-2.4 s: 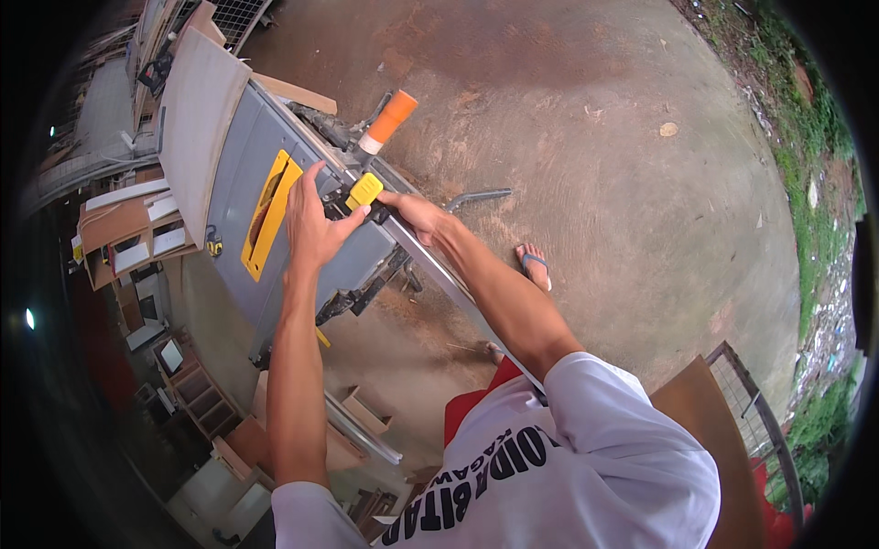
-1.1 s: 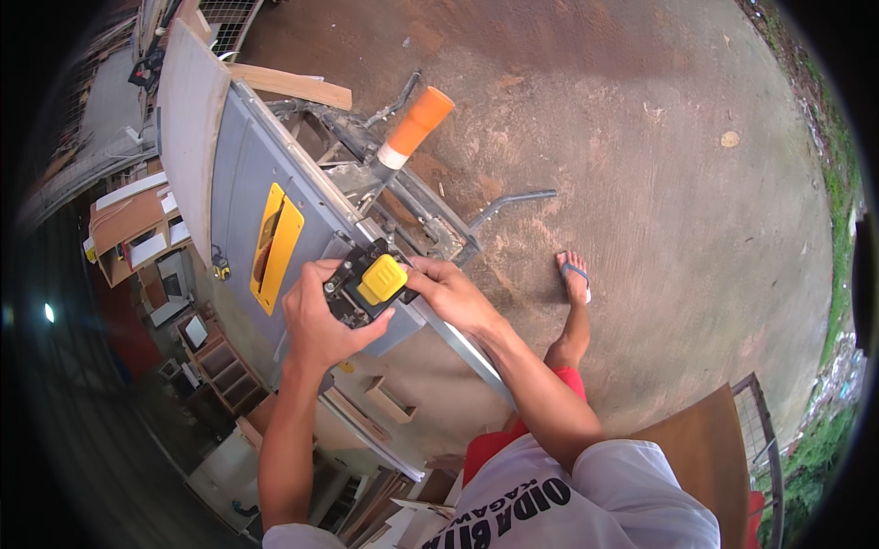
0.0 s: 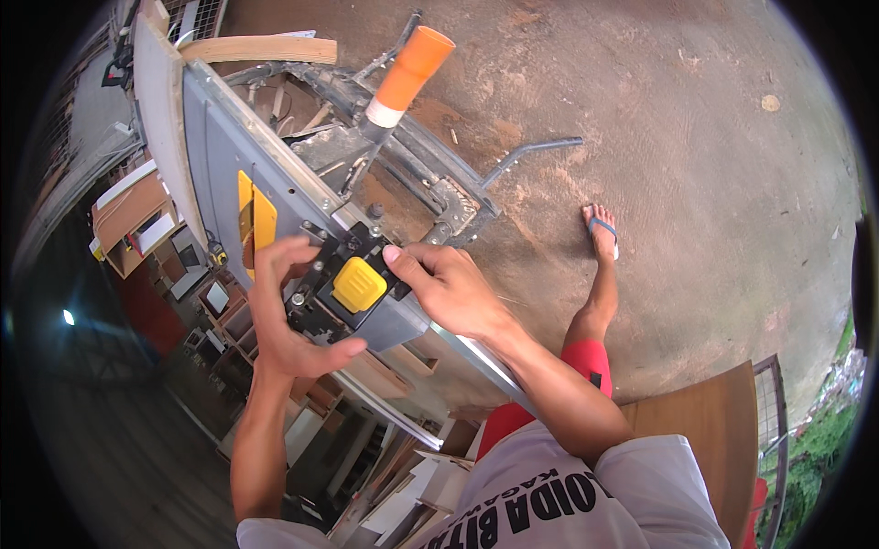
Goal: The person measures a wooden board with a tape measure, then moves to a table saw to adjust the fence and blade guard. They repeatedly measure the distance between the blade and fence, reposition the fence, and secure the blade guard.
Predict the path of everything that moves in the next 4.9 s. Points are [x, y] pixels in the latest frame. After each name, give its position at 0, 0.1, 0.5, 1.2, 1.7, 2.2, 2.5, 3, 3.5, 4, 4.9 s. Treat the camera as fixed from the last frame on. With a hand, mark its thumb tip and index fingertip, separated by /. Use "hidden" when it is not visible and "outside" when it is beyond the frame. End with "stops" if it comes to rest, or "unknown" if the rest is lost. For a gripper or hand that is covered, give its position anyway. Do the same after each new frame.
aluminium table saw rip fence with yellow latches: [336, 291] [346, 285] [360, 275] [335, 270] [339, 260] [311, 257] [304, 240] [300, 293] [308, 317] [310, 301] [316, 317]
left hand: [354, 332]/[299, 238] [335, 304]/[296, 222] [355, 342]/[302, 226] [286, 234]/[268, 227] [297, 275]/[243, 240] [284, 258]/[263, 213] [280, 250]/[261, 206] [281, 236]/[267, 205] [298, 273]/[245, 260] [272, 228]/[280, 223] [360, 346]/[319, 346]
right hand: [389, 252]/[399, 275] [390, 254]/[405, 275] [389, 298]/[394, 229] [367, 325]/[366, 219] [367, 320]/[402, 237] [385, 253]/[382, 253] [391, 235]/[383, 231] [397, 201]/[394, 209] [415, 177]/[407, 194] [424, 167]/[409, 185] [428, 148]/[416, 161]

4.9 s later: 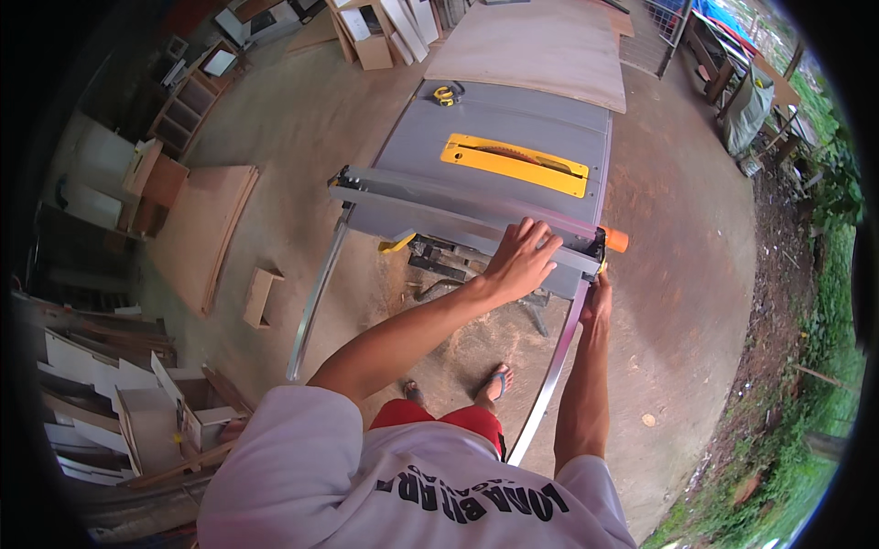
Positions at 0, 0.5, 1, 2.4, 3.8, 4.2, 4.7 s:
aluminium table saw rip fence with yellow latches: [464, 211] [468, 194] [468, 194] [468, 194] [468, 194] [463, 198] [469, 193]
left hand: [556, 269]/[560, 244] [305, 365]/[294, 359] [313, 350]/[324, 366] [293, 360]/[300, 358] [325, 120]/[330, 121] [395, 57]/[400, 58] [415, 72]/[428, 69]
right hand: [608, 265]/[585, 257] [574, 403]/[573, 401] [539, 457]/[545, 453] [342, 324]/[369, 324] [379, 202]/[382, 210] [387, 213]/[387, 217] [382, 214]/[377, 221]

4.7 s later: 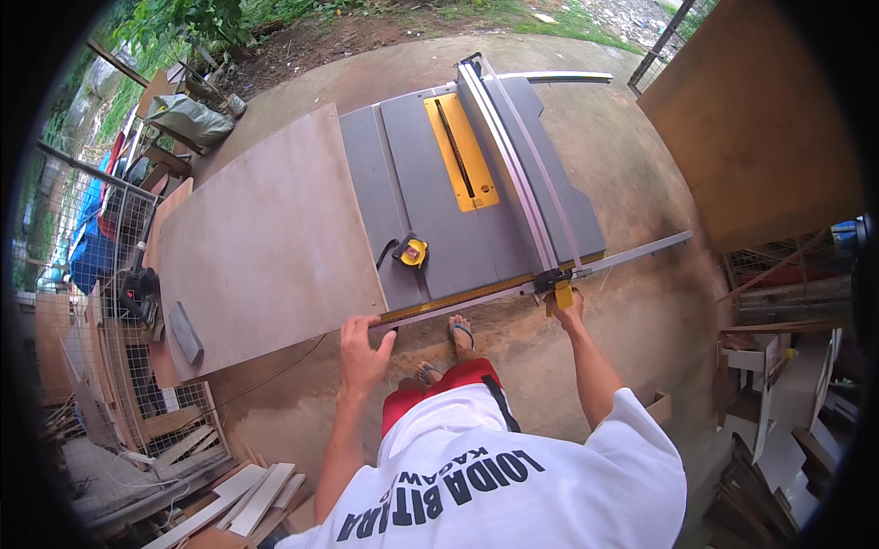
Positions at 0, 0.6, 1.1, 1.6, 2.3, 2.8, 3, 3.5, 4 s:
yellow and black tape measure: [412, 253] [413, 253] [422, 251] [419, 250] [428, 257] [429, 259] [427, 260] [425, 262] [378, 388]
left hand: [392, 333]/[378, 317] [424, 270]/[400, 242] [430, 269]/[407, 241] [430, 264]/[408, 240] [439, 269]/[416, 243] [442, 272]/[416, 243] [441, 273]/[415, 244] [442, 272]/[416, 248] [397, 389]/[371, 378]
right hand: [551, 294]/[558, 298] [547, 296]/[565, 297] [569, 291]/[561, 292] stops

